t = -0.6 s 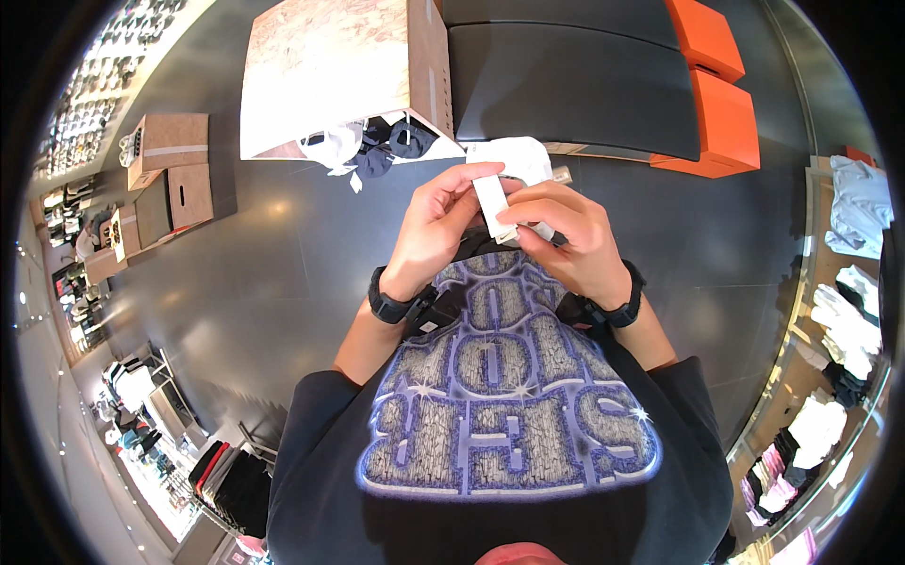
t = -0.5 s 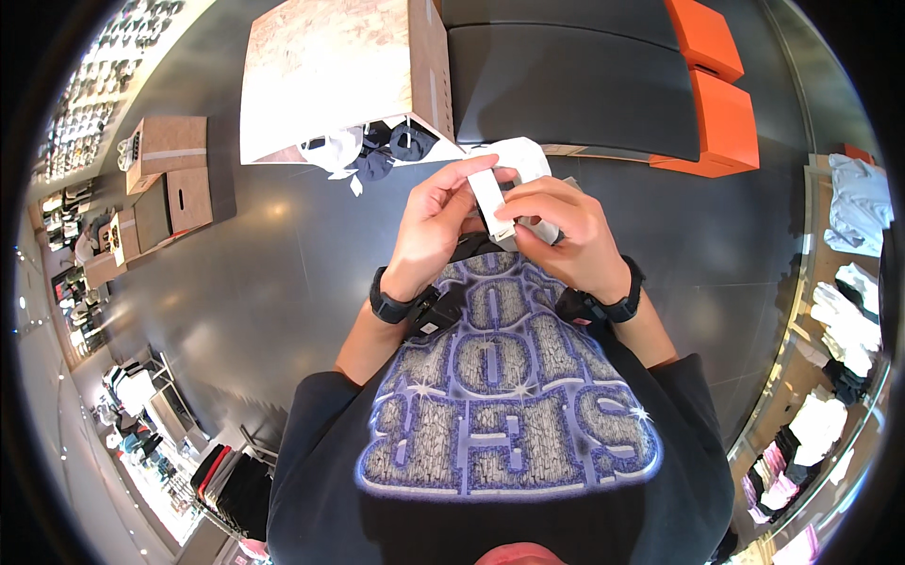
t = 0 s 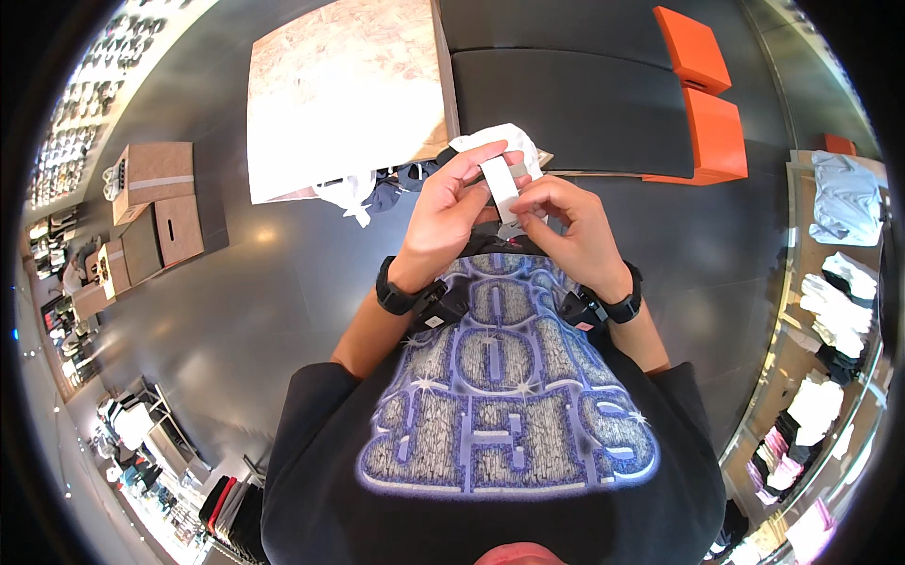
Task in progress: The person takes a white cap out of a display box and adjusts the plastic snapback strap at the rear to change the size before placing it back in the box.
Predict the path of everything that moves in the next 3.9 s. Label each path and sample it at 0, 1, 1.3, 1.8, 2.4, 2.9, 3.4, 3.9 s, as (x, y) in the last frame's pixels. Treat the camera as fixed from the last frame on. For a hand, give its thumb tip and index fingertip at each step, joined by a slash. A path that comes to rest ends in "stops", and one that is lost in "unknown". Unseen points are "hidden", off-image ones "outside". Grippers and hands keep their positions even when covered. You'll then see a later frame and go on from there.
white baseball cap: (502, 158) (492, 161) (498, 160) (468, 158) (480, 170) (483, 188) (488, 244) (456, 251)
left hand: (487, 184)/(506, 143) (509, 167)/(535, 144) (526, 161)/(552, 145) (502, 155)/(534, 142) (499, 159)/(510, 159) (521, 198)/(537, 144) (519, 237)/(518, 173) (450, 245)/(437, 257)
right hand: (524, 220)/(517, 208) (528, 209)/(536, 192) (534, 206)/(552, 197) (525, 206)/(528, 199) (510, 236)/(515, 225) (534, 227)/(536, 222) (522, 223)/(518, 217) (458, 234)/(466, 237)

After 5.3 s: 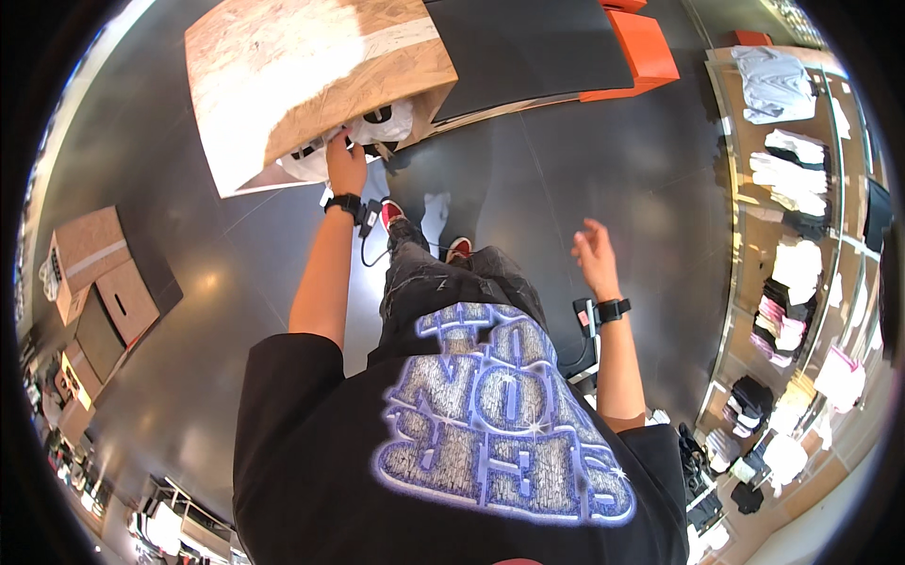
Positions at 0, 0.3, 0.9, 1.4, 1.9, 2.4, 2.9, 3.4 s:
white baseball cap: (379, 124) (349, 113) (349, 113) (349, 113) (349, 113) hidden hidden hidden
left hand: (355, 144)/(348, 132) (349, 275)/(355, 275) (343, 350)/(347, 345) (334, 341)/(337, 337) (356, 376)/(360, 370) (338, 403)/(342, 397) (341, 379)/(345, 373) (244, 381)/(245, 374)
right hand: (576, 237)/(584, 222) (731, 436)/(765, 384) outside outside outside outside unknown

